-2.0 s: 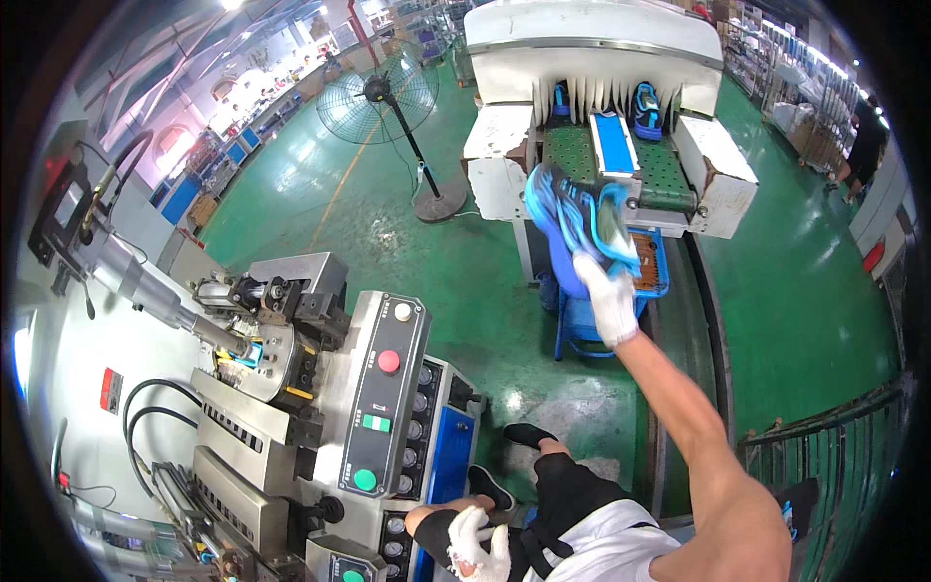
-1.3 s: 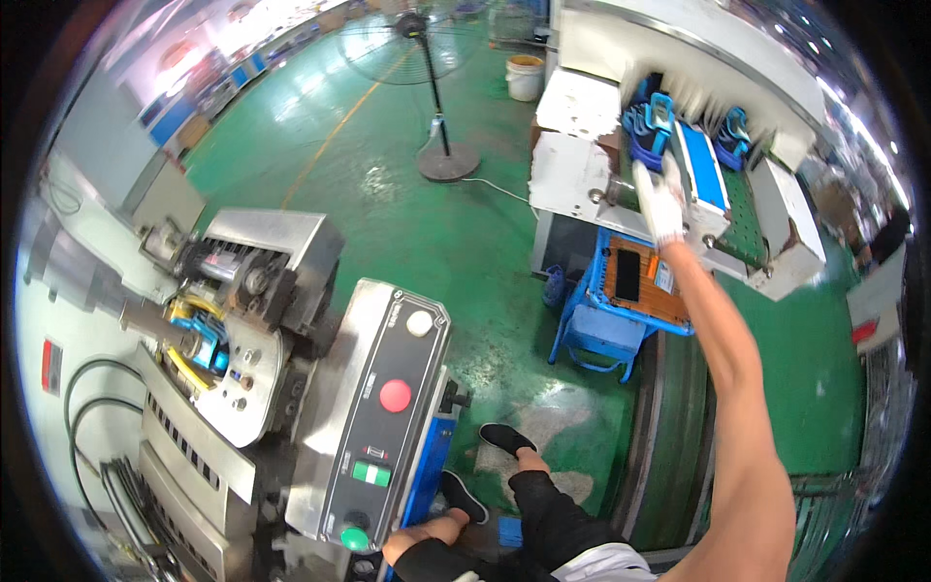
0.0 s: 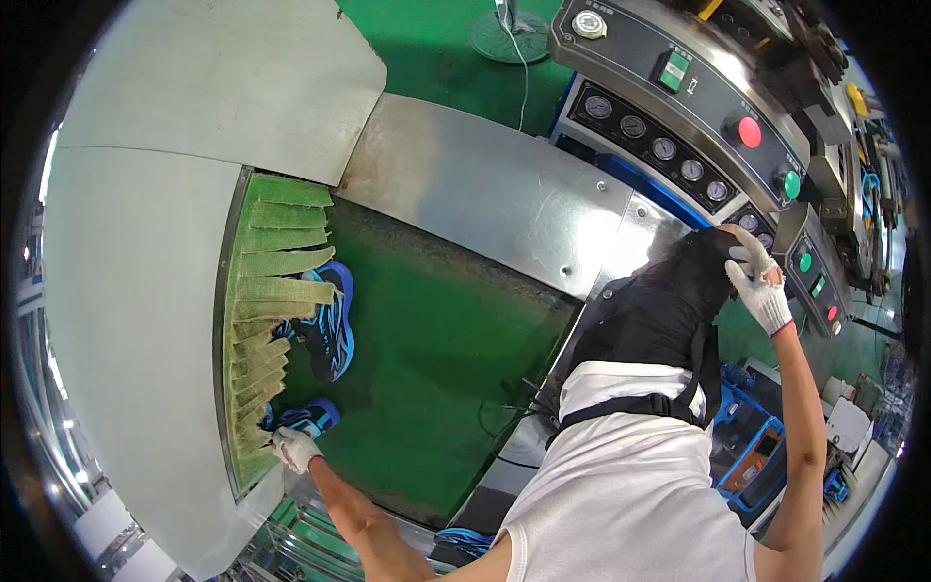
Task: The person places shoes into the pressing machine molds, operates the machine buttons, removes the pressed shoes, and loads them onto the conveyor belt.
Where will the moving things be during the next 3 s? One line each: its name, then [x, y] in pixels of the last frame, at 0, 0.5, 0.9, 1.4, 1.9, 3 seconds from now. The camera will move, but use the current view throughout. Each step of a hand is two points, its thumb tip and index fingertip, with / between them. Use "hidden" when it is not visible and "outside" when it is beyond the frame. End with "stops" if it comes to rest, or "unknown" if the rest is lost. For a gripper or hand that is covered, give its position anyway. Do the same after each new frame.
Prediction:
black and blue sneaker: [305, 420] [415, 336] [768, 219] [808, 353] [750, 348] [854, 168]
black and blue sneaker: [870, 199] [870, 199] [870, 199] [870, 199] [858, 171] [741, 244]
left hand: [279, 425]/[278, 434] [398, 346]/[384, 344] [781, 256]/[786, 237] [889, 219]/[895, 194] [873, 162]/[874, 160] [762, 253]/[774, 253]
right hand: [731, 266]/[736, 230] [678, 325]/[684, 266] [754, 270]/[763, 237] [806, 374]/[789, 356] [734, 379]/[728, 372] [855, 150]/[860, 160]

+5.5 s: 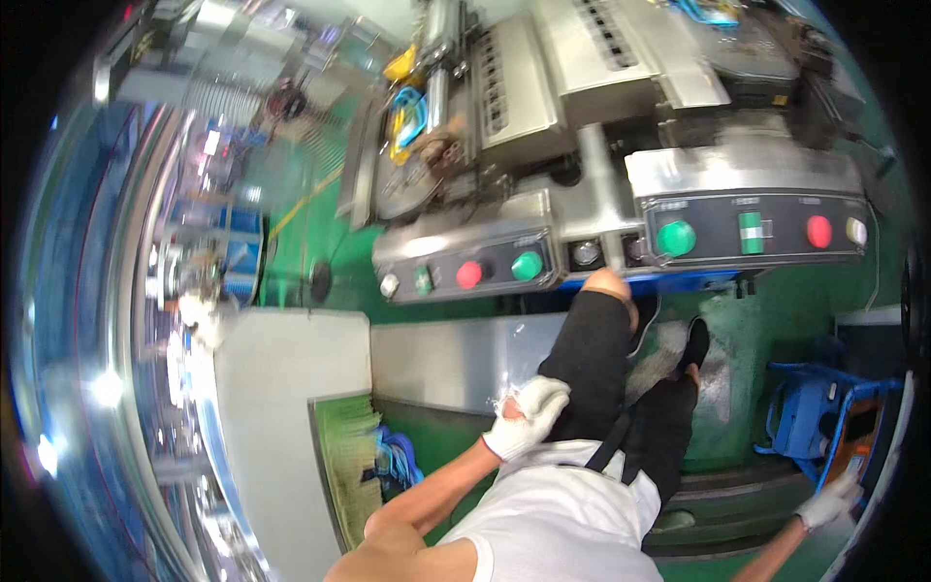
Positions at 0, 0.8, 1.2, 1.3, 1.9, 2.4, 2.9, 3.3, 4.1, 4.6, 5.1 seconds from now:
black and blue sneaker: [410, 116] [410, 116] [410, 116] [410, 116] [418, 133] [368, 124] [398, 377] [413, 375] [419, 358] stops
black and blue sneaker: [396, 458] [380, 483] [353, 441] [331, 422] [537, 304] [526, 297] [325, 186] [405, 146] [468, 128] [481, 124] [424, 132]
left hand: [559, 397]/[560, 390] [386, 491]/[386, 494] [428, 430]/[421, 422] [425, 413]/[416, 400] [417, 116]/[387, 107] [345, 127]/[321, 124] [390, 386]/[374, 381] [420, 395]/[404, 388] [422, 391]/[406, 382] stops
right hand: [837, 454]/[844, 456] [586, 374]/[586, 337] [466, 436]/[441, 402] [456, 421]/[444, 385] [591, 396]/[612, 323] [574, 376]/[599, 318] [381, 171]/[392, 159] [410, 130]/[414, 121] [433, 97]/[443, 88] [435, 83]/[446, 72] [422, 130]/[440, 107]

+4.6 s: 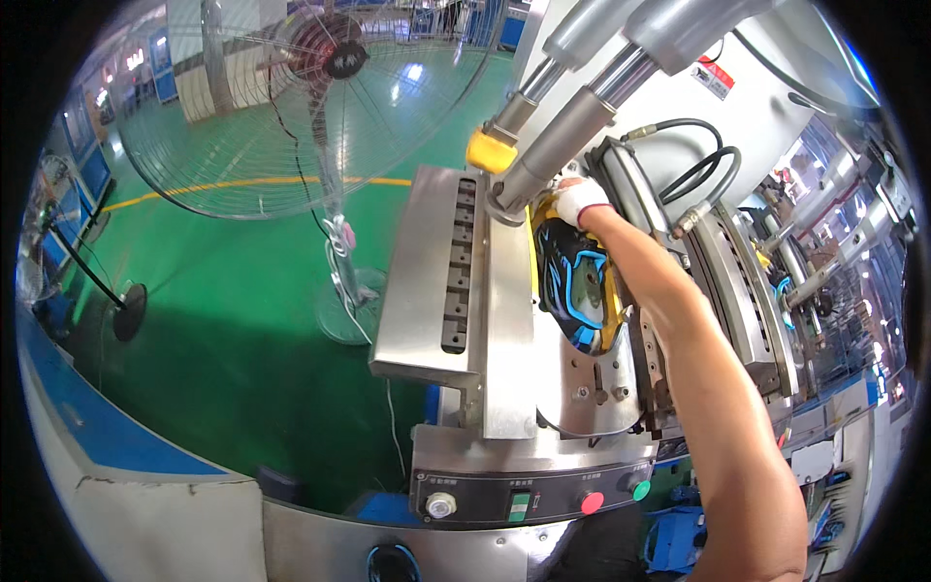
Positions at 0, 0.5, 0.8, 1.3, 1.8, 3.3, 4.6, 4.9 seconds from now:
black and blue sneaker: [391, 565] [404, 577] [388, 579] outside outside hidden [834, 461] [834, 461]
black and blue sneaker: [576, 284] [551, 263] [551, 250] [606, 224] stops
right hand: [547, 198]/[555, 193] [550, 258]/[577, 244] [553, 239]/[564, 229] [678, 476]/[706, 387] [682, 562]/[706, 498] [767, 492]/[767, 492] [686, 532]/[691, 507] outside/[620, 571]

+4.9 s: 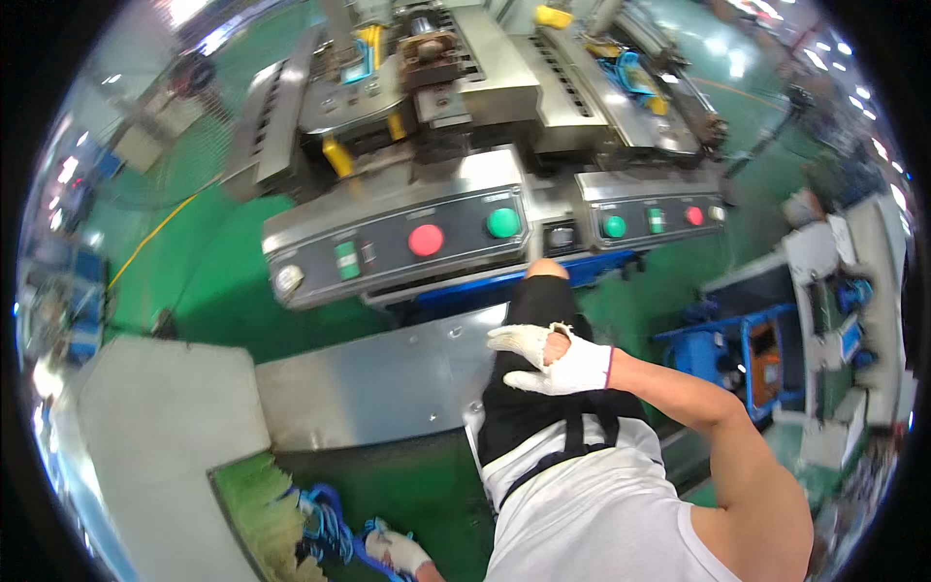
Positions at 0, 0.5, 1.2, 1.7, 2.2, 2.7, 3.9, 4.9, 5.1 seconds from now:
black and blue sneaker: [628, 73] [628, 73] [628, 73] [628, 73] [628, 73] [636, 70] [562, 307] [679, 306] [789, 331]
black and blue sneaker: [381, 550] [383, 551] [375, 576] [424, 483] [750, 280] [715, 312] [638, 72] [681, 55] [681, 55]
left hand: [388, 530]/[377, 531] [413, 554]/[371, 571] [409, 579]/outside [444, 480]/[404, 466] [699, 144]/[709, 109] [657, 49]/[652, 41] [567, 307]/[580, 303] [711, 302]/[726, 287] [812, 369]/[838, 366]
right hand: [516, 379]/[503, 342] [614, 364]/[604, 332] [596, 349]/[583, 315] [501, 448]/[468, 400] [718, 326]/[704, 301] [697, 363]/[697, 360] [633, 67]/[646, 70] [696, 379]/[735, 326] [761, 379]/[806, 373]

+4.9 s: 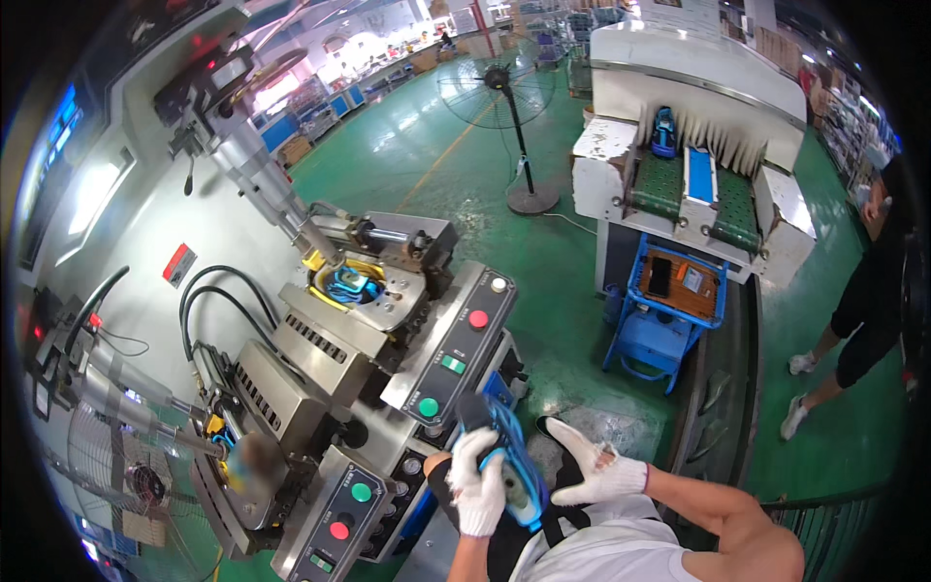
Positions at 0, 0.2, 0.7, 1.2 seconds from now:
black and blue sneaker: [505, 458] [597, 362] [741, 211] [752, 160]
left hand: [499, 458]/[495, 441] [624, 391]/[639, 364] [592, 434]/[586, 404] [529, 448]/[520, 433]
right hand: [550, 499]/[551, 423] [602, 439]/[641, 372] [737, 224]/[744, 221] [728, 166]/[753, 177]

